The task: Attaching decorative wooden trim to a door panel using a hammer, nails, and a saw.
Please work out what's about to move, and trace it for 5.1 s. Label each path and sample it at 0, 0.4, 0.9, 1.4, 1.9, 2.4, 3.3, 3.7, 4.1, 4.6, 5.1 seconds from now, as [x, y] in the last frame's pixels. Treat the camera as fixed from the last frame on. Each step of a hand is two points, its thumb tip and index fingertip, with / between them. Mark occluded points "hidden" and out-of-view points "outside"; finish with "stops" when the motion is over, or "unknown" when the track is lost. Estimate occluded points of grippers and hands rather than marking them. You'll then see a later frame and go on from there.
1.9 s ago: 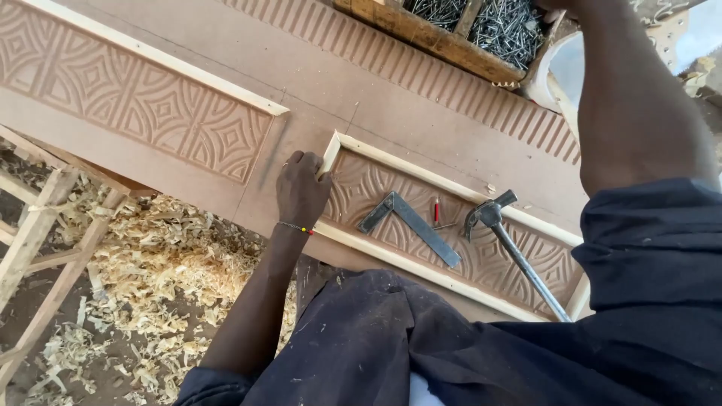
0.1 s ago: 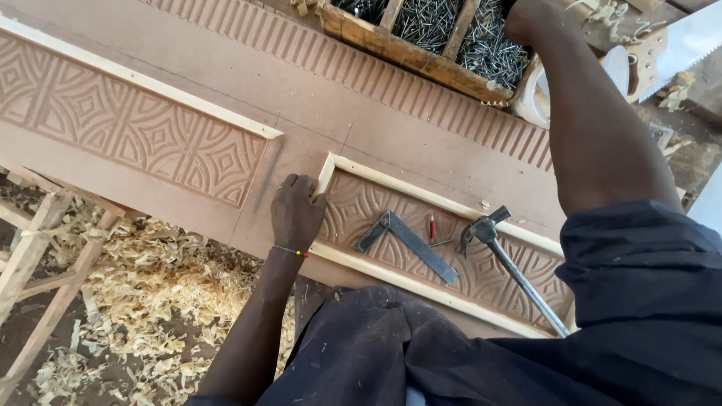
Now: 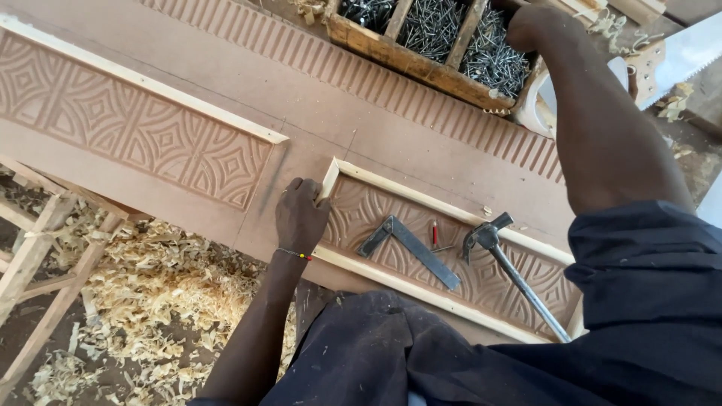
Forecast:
clump of small nails: [496, 52] [496, 52] [496, 52] [496, 52] [496, 52] [501, 35] [498, 34] [494, 29] [499, 26] [501, 18] [495, 26]
right hand: [522, 34]/[520, 35] [521, 33]/[519, 42] [514, 33]/[511, 45] [512, 23]/[509, 26] [510, 18]/[515, 15] [498, 80]/[507, 21] [495, 70]/[507, 18] [491, 75]/[506, 23] [494, 62]/[510, 7] [499, 51]/[521, 17] [491, 65]/[508, 24]

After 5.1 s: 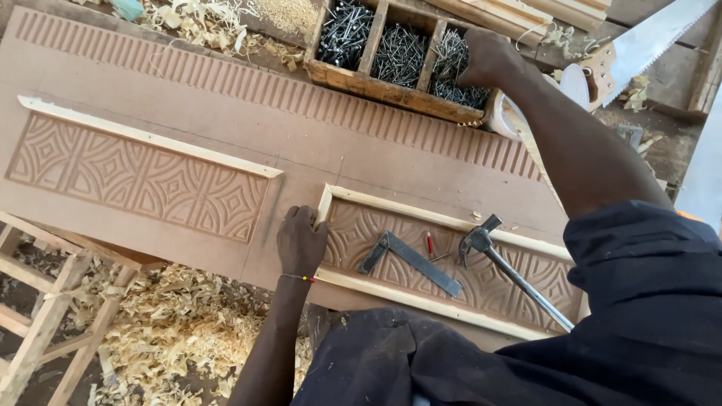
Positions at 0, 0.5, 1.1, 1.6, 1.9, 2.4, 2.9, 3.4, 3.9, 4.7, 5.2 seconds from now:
clump of small nails: [452, 52] [455, 48] [450, 49] [457, 52] [458, 49] [459, 53] hidden hidden hidden [454, 74] [454, 74]
right hand: [459, 85]/[468, 49] [463, 76]/[472, 40] [477, 73]/[466, 49] [464, 97]/[461, 58] [451, 88]/[464, 52] [442, 97]/[454, 58] [455, 63]/[446, 26] [457, 40]/[458, 24] [461, 48]/[467, 10] [495, 65]/[491, 41] [489, 85]/[484, 87]

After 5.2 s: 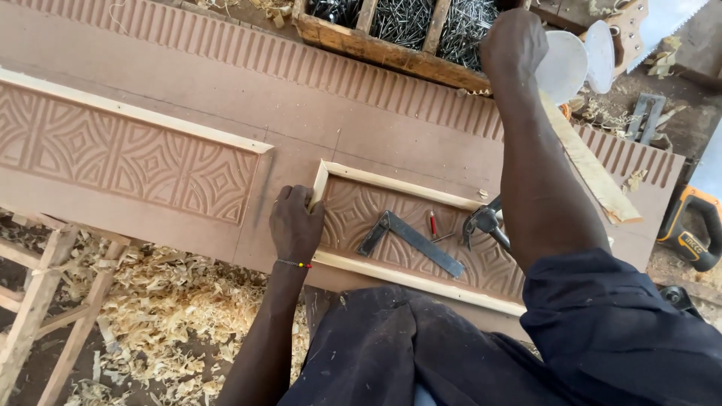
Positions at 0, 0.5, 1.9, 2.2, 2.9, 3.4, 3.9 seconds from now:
right hand: [501, 47]/[495, 49] [499, 26]/[500, 32] [476, 39]/[469, 40] [486, 29]/[483, 29] [477, 27]/[473, 30] [484, 26]/[482, 32] [472, 17]/[483, 7]

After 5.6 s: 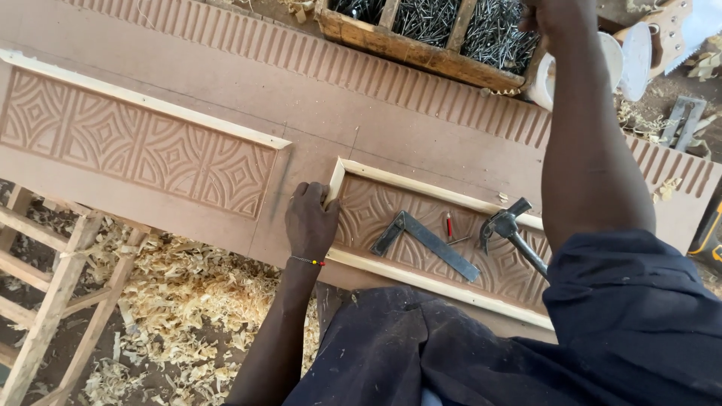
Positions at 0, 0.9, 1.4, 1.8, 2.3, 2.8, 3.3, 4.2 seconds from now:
steel claw hammer: [530, 255] [530, 255] [530, 255] [530, 255] [530, 255] [530, 255] [530, 255] [541, 302]
left hand: [334, 204]/[326, 197] [335, 207]/[326, 199] [335, 207]/[326, 198] [334, 207]/[326, 199] [334, 204]/[328, 197] [369, 202]/[364, 180] [409, 218]/[413, 211] [325, 209]/[318, 202]

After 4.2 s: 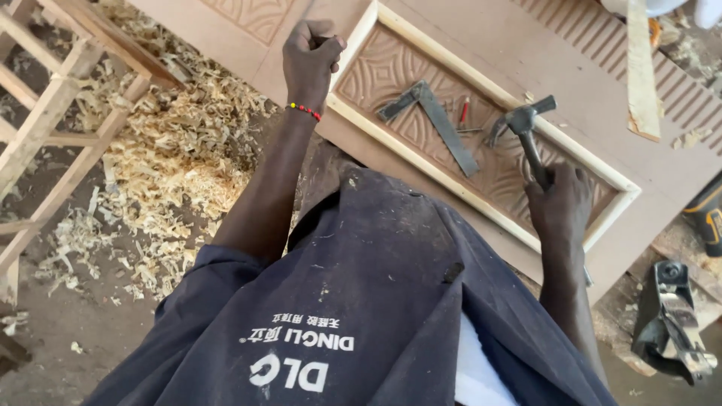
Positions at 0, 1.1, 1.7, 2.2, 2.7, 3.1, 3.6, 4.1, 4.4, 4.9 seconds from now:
steel claw hammer: [538, 169] [412, 64] [371, 21] [382, 5] [372, 15] [371, 25] [398, 28] [536, 151] [535, 155] [494, 137]
left hand: [346, 41]/[341, 33] [357, 17]/[363, 3] [361, 20]/outside [343, 18]/outside [332, 16]/outside [332, 15]/[330, 3] [333, 16]/[332, 3] [438, 95]/[440, 107] [457, 100]/[443, 115] [388, 80]/[391, 84]
right hand: [530, 183]/[546, 175] [439, 102]/[448, 58] [408, 71]/[404, 20] [417, 53]/outside [406, 62]/[398, 5] [408, 68]/[399, 19] [425, 71]/[419, 25] [530, 176]/[556, 135] [525, 179]/[552, 143] [492, 168]/[513, 124]

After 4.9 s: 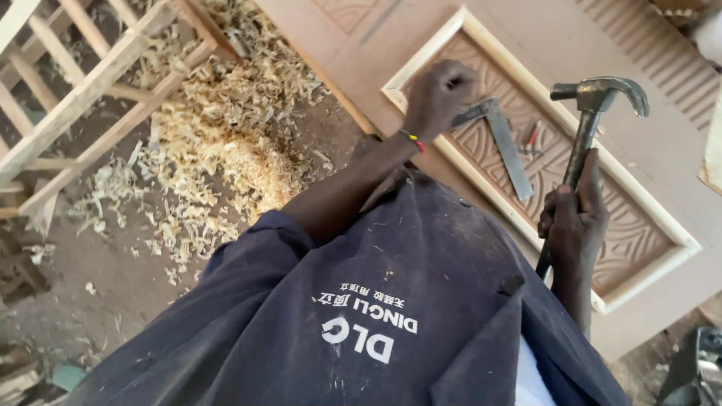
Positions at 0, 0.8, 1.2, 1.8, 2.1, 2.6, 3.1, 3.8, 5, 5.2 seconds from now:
steel claw hammer: [579, 158] [454, 103] [426, 102] [421, 97] [449, 45] [455, 28] [442, 65] [455, 111] [453, 91] [456, 83]
left hand: [469, 84]/[471, 89] [390, 71]/[388, 66] [388, 74]/[384, 56] [394, 78]/[383, 55] [379, 95]/[365, 64] [395, 101]/[373, 72] [391, 100]/[370, 70] [396, 99]/[380, 72] [373, 86]/[368, 96] [370, 83]/[370, 97]
right hand: [563, 190]/[595, 150] [463, 141]/[466, 97] [443, 136]/[438, 92] [438, 137]/[433, 92] [450, 106]/[457, 52] [453, 99]/[459, 50] [444, 119]/[440, 72] [498, 131]/[495, 126] [456, 127]/[457, 98] [458, 130]/[464, 88]

